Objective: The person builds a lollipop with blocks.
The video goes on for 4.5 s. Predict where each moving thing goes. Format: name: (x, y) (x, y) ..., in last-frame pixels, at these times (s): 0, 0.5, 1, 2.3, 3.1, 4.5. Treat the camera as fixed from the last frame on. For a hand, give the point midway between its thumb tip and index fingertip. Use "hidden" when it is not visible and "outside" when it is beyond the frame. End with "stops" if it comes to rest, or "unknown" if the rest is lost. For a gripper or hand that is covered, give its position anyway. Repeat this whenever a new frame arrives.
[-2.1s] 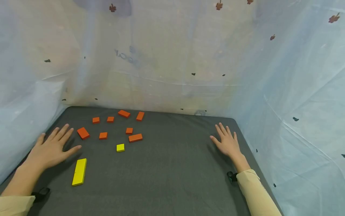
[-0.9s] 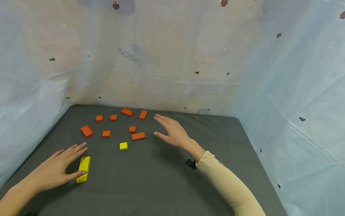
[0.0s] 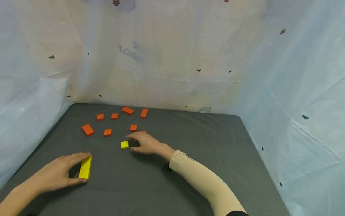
long yellow block: (85, 168) (85, 168) (85, 168) (138, 146) (164, 163) (163, 168)
small yellow square block: (125, 145) (125, 145) (124, 145) (154, 124) (171, 133) (165, 148)
left hand: (86, 169) (86, 170) (86, 170) (136, 149) (164, 165) (162, 174)
right hand: (126, 144) (122, 147) (122, 146) (152, 126) (170, 135) (164, 149)

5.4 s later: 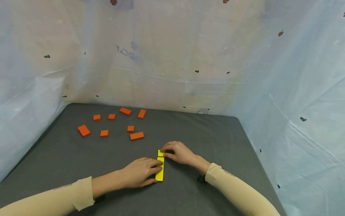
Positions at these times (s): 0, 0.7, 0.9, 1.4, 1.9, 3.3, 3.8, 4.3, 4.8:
orange rectangular block: (137, 136) (137, 136) (137, 136) (137, 136) (137, 136) (138, 135) (141, 135) (153, 136) (160, 143)

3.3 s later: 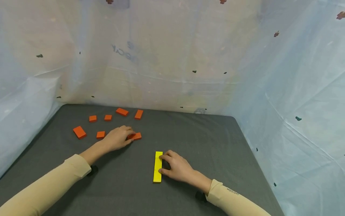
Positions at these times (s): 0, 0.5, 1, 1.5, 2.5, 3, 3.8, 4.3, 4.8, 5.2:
orange rectangular block: (135, 136) (138, 136) (151, 137) (157, 143) (158, 148) stops
left hand: (131, 138) (135, 138) (148, 139) (155, 145) (155, 150) (155, 151) (156, 151) (148, 141) (131, 129) (125, 130)
right hand: (156, 165) (156, 165) (156, 165) (157, 165) (156, 165) (157, 165) (157, 165) (159, 156) stops

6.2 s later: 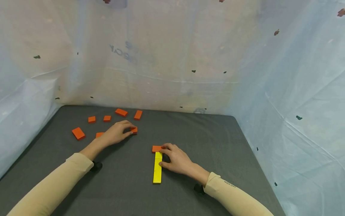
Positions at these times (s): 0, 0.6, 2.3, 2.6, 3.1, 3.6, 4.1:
small orange square block: (134, 130) (150, 134) (156, 143) stops
left hand: (132, 131) (147, 135) (154, 143) (154, 143) (154, 144) (143, 132) (114, 126)

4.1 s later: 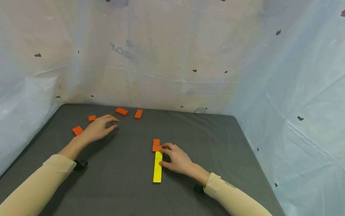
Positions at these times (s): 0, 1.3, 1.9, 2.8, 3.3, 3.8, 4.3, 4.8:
small orange square block: hidden (101, 135) (109, 132) (147, 126) (160, 131) (166, 137) stops
left hand: (115, 125) (98, 135) (107, 132) (145, 128) (158, 133) (164, 138) stops

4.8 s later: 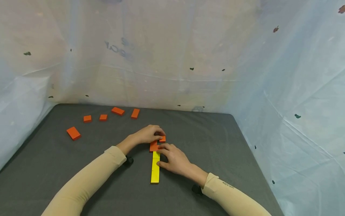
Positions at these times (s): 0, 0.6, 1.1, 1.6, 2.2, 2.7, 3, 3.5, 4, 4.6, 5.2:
orange rectangular block: (135, 113) (135, 113) (135, 113) (135, 113) (135, 113) (135, 113) (135, 113) (135, 114) (135, 115) (136, 118) (142, 129)
left hand: (161, 138) (159, 139) (159, 141) (159, 142) (158, 137) (143, 120) (138, 115) (135, 115) (135, 114) (136, 119) (141, 131)

